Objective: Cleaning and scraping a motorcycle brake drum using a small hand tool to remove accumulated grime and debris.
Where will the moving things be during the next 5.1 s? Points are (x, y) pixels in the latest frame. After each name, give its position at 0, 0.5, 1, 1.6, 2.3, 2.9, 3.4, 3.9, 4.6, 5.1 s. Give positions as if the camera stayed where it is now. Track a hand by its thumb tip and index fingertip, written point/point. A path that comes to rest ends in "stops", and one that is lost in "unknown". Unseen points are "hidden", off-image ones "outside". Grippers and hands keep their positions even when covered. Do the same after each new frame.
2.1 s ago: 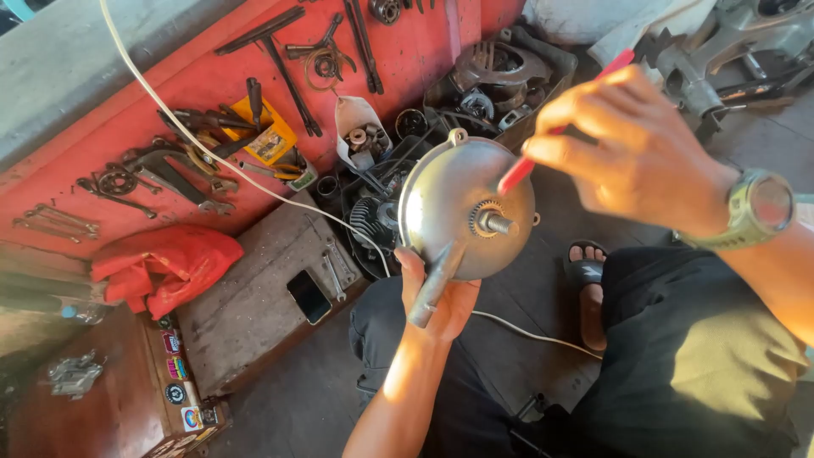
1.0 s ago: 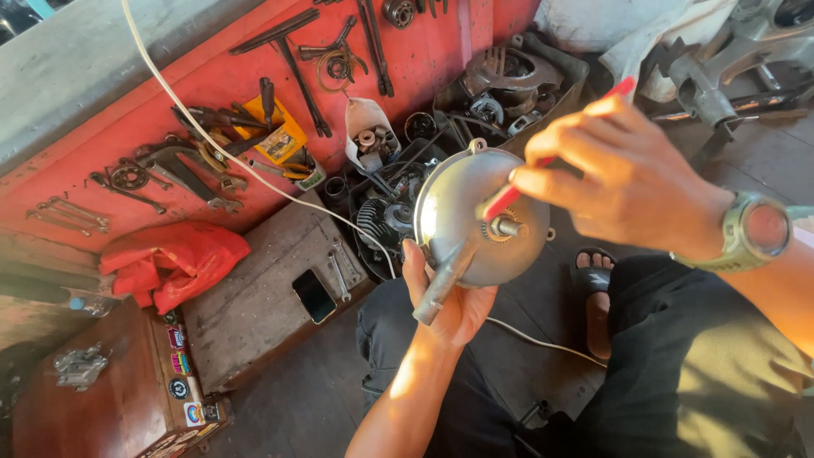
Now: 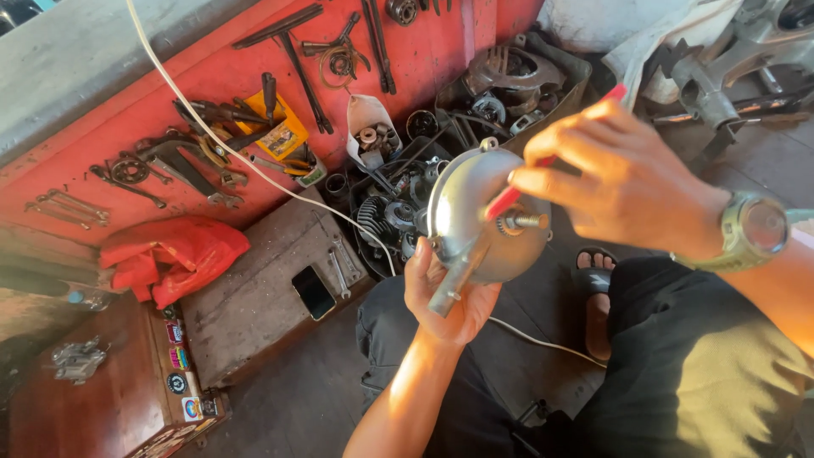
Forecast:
round silver metal brake drum housing: (488, 220) (495, 220) (496, 222) (501, 223) (516, 231) (518, 230) (524, 232) stops
red-handled wire brush: (553, 154) (571, 142) (560, 155) (558, 164) (556, 168) (555, 170) (572, 153) (566, 153) stops
left hand: (422, 237)/(483, 198) (422, 241)/(488, 206) (428, 232)/(486, 199) (439, 235)/(491, 203) (470, 234)/(500, 216) (473, 233)/(496, 196) (480, 234)/(505, 199) (476, 236)/(496, 195) (474, 237)/(496, 193) (469, 240)/(493, 197)
right hand: (564, 163)/(520, 178) (570, 145)/(540, 160) (580, 164)/(527, 180) (579, 162)/(524, 186) (582, 172)/(527, 195) (576, 180)/(526, 197) (580, 164)/(538, 177) (563, 166)/(530, 180) (563, 172)/(532, 178) (582, 157)/(533, 172)

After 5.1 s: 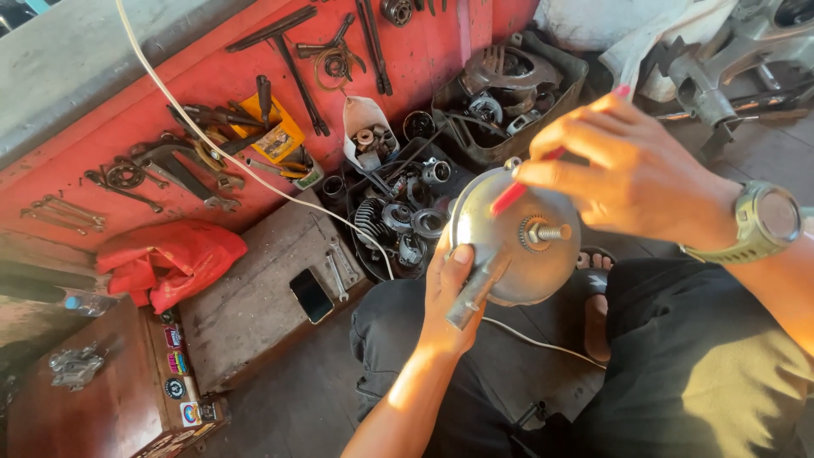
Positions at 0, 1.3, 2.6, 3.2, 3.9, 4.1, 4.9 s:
right hand: (576, 157)/(527, 173) (574, 150)/(528, 169) (577, 156)/(527, 175) (561, 153)/(532, 168) (554, 166)/(525, 180) (549, 175)/(516, 186) (563, 171)/(521, 184)

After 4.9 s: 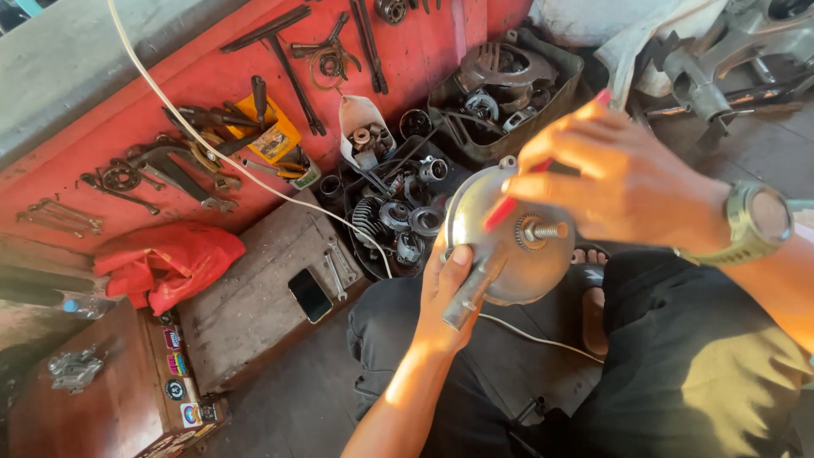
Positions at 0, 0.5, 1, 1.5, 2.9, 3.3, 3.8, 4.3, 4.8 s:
round silver metal brake drum housing: (510, 238) (508, 237) (504, 236) (503, 239) (494, 226) (500, 227) (499, 221) (493, 220) (481, 230)
red-handled wire brush: (546, 162) (548, 149) (535, 180) (551, 153) (543, 169) (552, 146) (544, 173) (552, 142) (535, 169)
left hand: (463, 244)/(483, 192) (443, 245)/(483, 214) (433, 240)/(481, 214) (433, 249)/(478, 215) (451, 246)/(479, 189) (452, 245)/(479, 189) (459, 239)/(474, 191) (453, 246)/(479, 181) (446, 268)/(474, 187)
right hand: (555, 170)/(513, 184) (559, 160)/(518, 172) (545, 183)/(502, 209) (552, 159)/(514, 174) (543, 176)/(504, 193) (574, 148)/(520, 168) (556, 177)/(505, 196) (575, 151)/(519, 163) (549, 163)/(505, 189)

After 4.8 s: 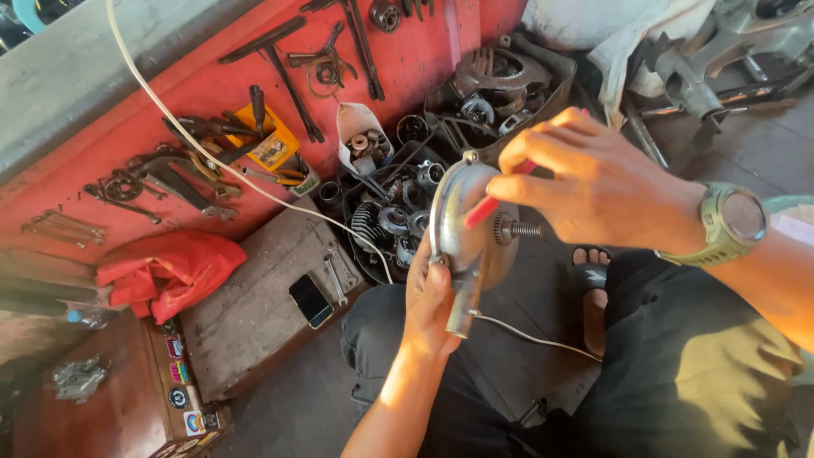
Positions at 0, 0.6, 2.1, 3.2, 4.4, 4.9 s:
red-handled wire brush: (525, 169) (521, 177) (513, 155) (524, 144) (507, 175) (518, 153)
left hand: (439, 267)/(467, 189) (449, 258)/(461, 203) (452, 258)/(462, 192) (460, 260)/(466, 200) (455, 257)/(462, 203) (461, 265)/(461, 210)
right hand: (539, 163)/(496, 190) (531, 176)/(478, 199) (508, 179)/(480, 193) (510, 175)/(487, 177) (502, 211)/(480, 220) (497, 196)/(486, 197)

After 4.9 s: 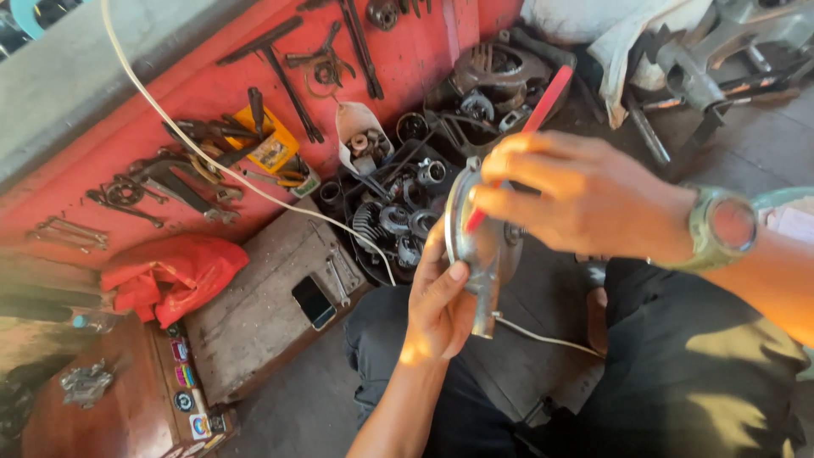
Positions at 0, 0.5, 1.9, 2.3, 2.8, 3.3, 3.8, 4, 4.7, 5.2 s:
red-handled wire brush: (516, 151) (504, 174) (519, 145) (524, 140) (502, 175) (510, 155) (513, 158) (508, 167) (519, 155) (518, 151)
right hand: (496, 196)/(485, 197) (497, 220)/(475, 222) (507, 179)/(486, 180) (507, 174)/(489, 178) (494, 214)/(475, 225) (500, 189)/(479, 200) (506, 194)/(481, 205) (504, 203)/(477, 219) (510, 196)/(484, 204) (511, 176)/(484, 189)

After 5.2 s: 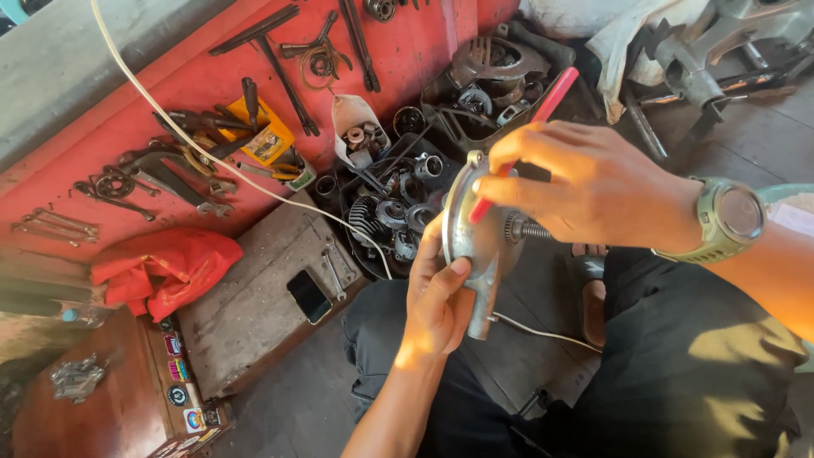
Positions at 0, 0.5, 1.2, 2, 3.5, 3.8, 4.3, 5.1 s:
round silver metal brake drum housing: (482, 234) (492, 186) (459, 176) (461, 177) hidden (453, 175) (487, 151) (467, 155)
red-handled wire brush: (520, 146) (547, 108) (519, 116) (521, 127) hidden (500, 130) (546, 67) (552, 87)
left hand: (464, 259)/(461, 209) (485, 193)/(472, 182) (458, 191)/(449, 158) (443, 196)/(446, 144) (293, 195)/(326, 172) (434, 208)/(429, 162) (470, 158)/(443, 178) (429, 153)/(440, 139)
right hand: (513, 172)/(485, 185) (521, 138)/(509, 123) (499, 129)/(485, 119) (512, 142)/(505, 117) unknown

